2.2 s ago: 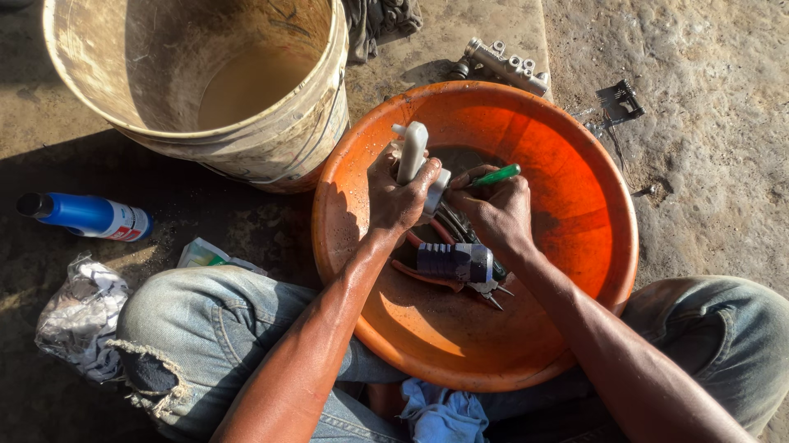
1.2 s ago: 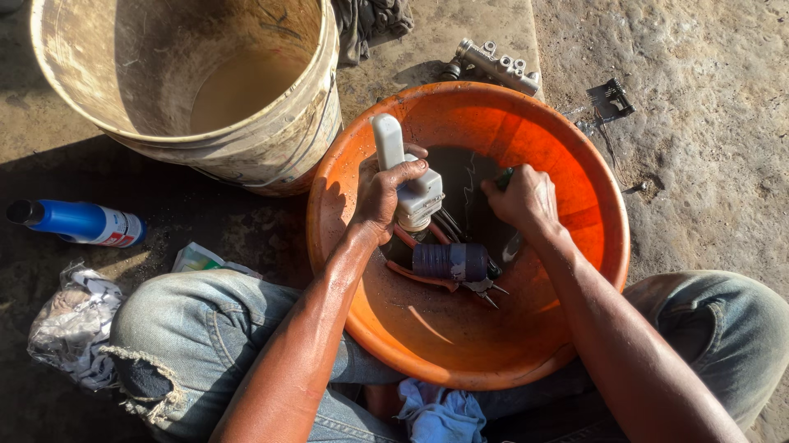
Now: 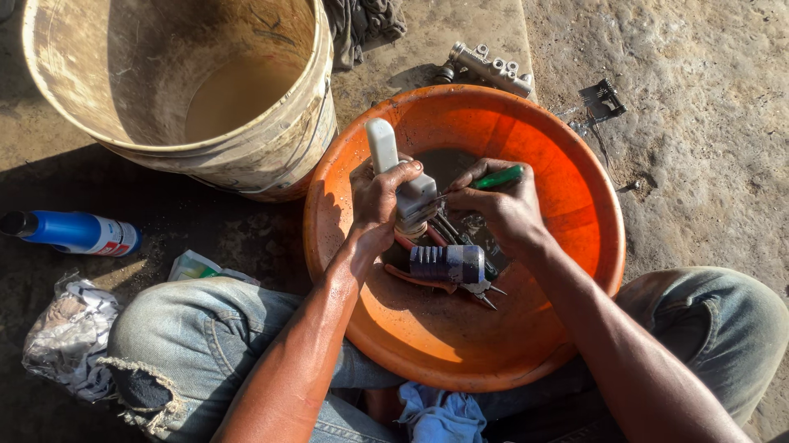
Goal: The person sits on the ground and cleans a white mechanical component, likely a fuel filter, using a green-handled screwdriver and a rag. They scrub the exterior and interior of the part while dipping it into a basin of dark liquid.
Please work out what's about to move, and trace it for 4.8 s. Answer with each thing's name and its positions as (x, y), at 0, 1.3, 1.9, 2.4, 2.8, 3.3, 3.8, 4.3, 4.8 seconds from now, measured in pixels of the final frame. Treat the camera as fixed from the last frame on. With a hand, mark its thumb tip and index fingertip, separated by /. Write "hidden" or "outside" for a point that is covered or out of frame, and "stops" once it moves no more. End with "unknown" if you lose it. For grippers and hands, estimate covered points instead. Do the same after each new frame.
white plastic reservoir: (407, 185) (403, 189) (401, 191) (393, 176) (433, 203) (412, 196) (413, 193) (416, 189) (419, 200)
green-handled screwdriver: (481, 185) (496, 177) hidden hidden hidden hidden hidden hidden hidden
left hand: (414, 168)/(411, 165) (408, 170)/(406, 169) (402, 172)/(394, 176) (412, 174)/(390, 172) (445, 189)/(441, 183) (405, 167)/(407, 179) (389, 154)/(420, 175) (415, 167)/(426, 182) (403, 159)/(430, 171)
right hand: (456, 200)/(461, 193) (476, 194)/(481, 191) (461, 165)/(451, 182) (418, 200)/(428, 174) (471, 141)/(448, 155) (453, 172)/(444, 170) (494, 187)/(487, 176) (414, 218)/(411, 211) (455, 225)/(457, 205)

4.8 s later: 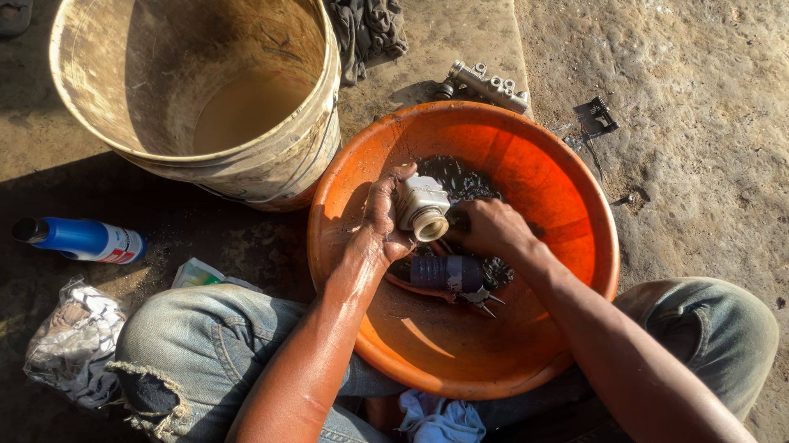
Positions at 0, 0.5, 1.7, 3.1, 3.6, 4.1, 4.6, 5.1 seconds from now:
green-handled screwdriver: hidden (480, 184) (469, 173) (478, 170) (467, 174) (469, 174) (482, 166) (482, 166)
left hand: (408, 166)/(433, 178) (397, 164)/(425, 175) (398, 162)/(427, 169) (394, 159)/(432, 170) (393, 161)/(433, 174) (400, 154)/(429, 169) (403, 159)/(430, 174) (403, 161)/(435, 177)
right hand: (456, 231)/(459, 211) (471, 194)/(476, 182) (461, 175)/(466, 165) (465, 168)/(475, 163) (455, 172)/(465, 168) (454, 182)/(467, 166) (465, 171)/(479, 164) (465, 169)/(479, 161)

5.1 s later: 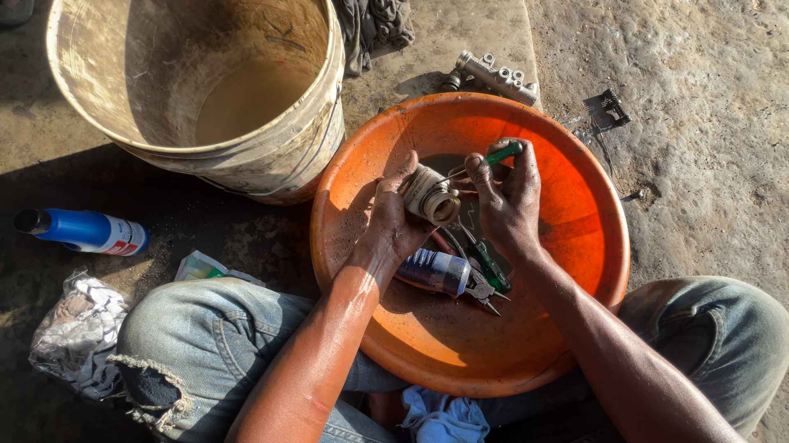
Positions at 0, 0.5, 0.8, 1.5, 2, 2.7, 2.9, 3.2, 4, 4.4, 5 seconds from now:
green-handled screwdriver: (488, 160) (487, 166) (483, 166) (490, 160) (476, 167) (481, 162) (492, 158) (475, 167) (482, 164) (473, 166) (483, 167)
left hand: (407, 154)/(439, 171) (409, 155)/(437, 173) (409, 154)/(439, 173) (412, 159)/(430, 162) (412, 158)/(431, 162) (410, 156)/(429, 159) (409, 156)/(432, 161) (414, 156)/(432, 167) (417, 161)/(428, 167) (421, 164)/(431, 168) (419, 166)/(435, 169)

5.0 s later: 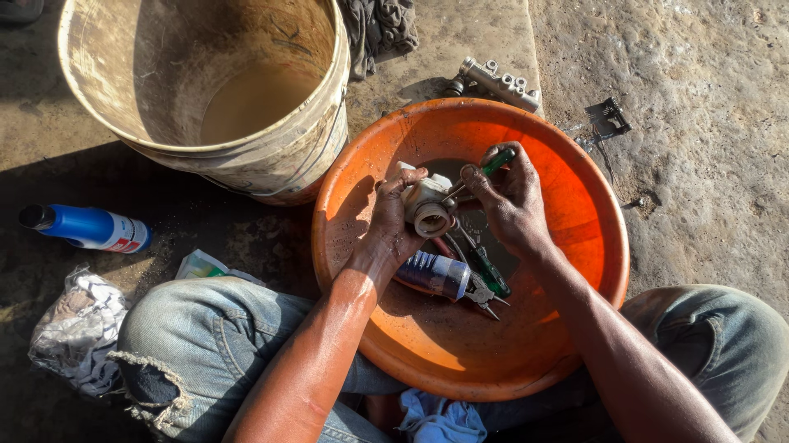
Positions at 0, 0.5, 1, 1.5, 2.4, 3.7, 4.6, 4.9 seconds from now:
white plastic reservoir: (428, 203) (424, 203) (423, 202) (421, 202) (414, 198) (415, 198) (421, 199) (424, 181)
green-handled screwdriver: (485, 171) (478, 171) (477, 171) (479, 176) (474, 175) (469, 189) (479, 184) (467, 194)
left hand: (421, 169)/(436, 172) (417, 164)/(437, 173) (412, 167)/(433, 175) (405, 173)/(434, 175) (393, 175)/(432, 174) (398, 177)/(436, 180) (408, 180)/(446, 178) (403, 148)/(435, 158)
right hand: (468, 167)/(481, 162) (460, 178)/(473, 163) (462, 180)/(474, 165) (459, 181)/(472, 167) (456, 182)/(471, 169) (462, 203)/(466, 195) (463, 194)/(474, 182) (455, 203)/(467, 187)

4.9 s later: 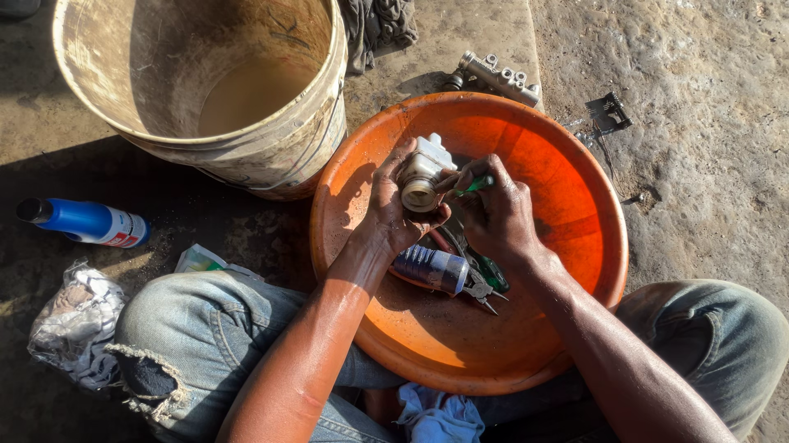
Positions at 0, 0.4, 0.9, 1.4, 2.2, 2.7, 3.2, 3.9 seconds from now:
white plastic reservoir: (424, 175) (429, 174) (430, 180) (425, 178) (423, 171) (420, 173) (425, 171) (410, 166)
green-handled screwdriver: (467, 188) (488, 174) (470, 182) (476, 178) (480, 171) (474, 173) (476, 172) (472, 182)
left hand: (403, 142)/(436, 152) (408, 145)/(452, 153) (416, 151)/(449, 164) (406, 152)/(444, 160) (399, 160)/(436, 160) (405, 163)/(427, 160) (399, 164)/(437, 162) (376, 155)/(430, 156)
right hand: (455, 197)/(467, 180) (468, 179)/(486, 167) (460, 187)/(469, 179) (460, 184)/(473, 174) (462, 176)/(480, 166) (455, 176)/(470, 165) (456, 178)/(472, 166) (453, 186)/(463, 176)

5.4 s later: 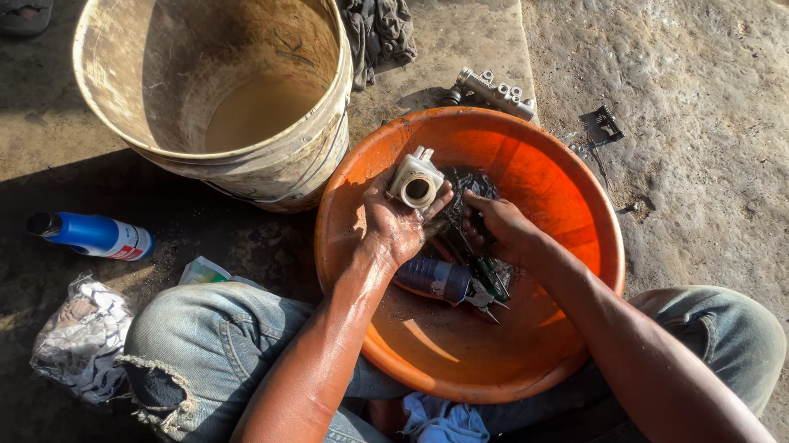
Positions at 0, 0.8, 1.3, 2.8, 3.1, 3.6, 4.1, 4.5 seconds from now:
white plastic reservoir: (417, 180) (401, 161) (416, 178) (428, 185) (428, 191) (428, 179) (426, 180) (435, 195)
left hand: (391, 164)/(423, 159) (376, 159)/(418, 152) (395, 174)/(421, 158) (430, 164)/(449, 178) (430, 170)/(448, 182) (446, 161)/(442, 167) (408, 156)/(432, 155) (420, 174)/(444, 182)
right hand: (464, 192)/(463, 218) (436, 273)/(412, 213) (476, 195)/(489, 187) (444, 219)/(445, 221) (450, 213)/(456, 190) (473, 187)/(472, 182) (477, 196)/(491, 211) (433, 233)/(423, 205)

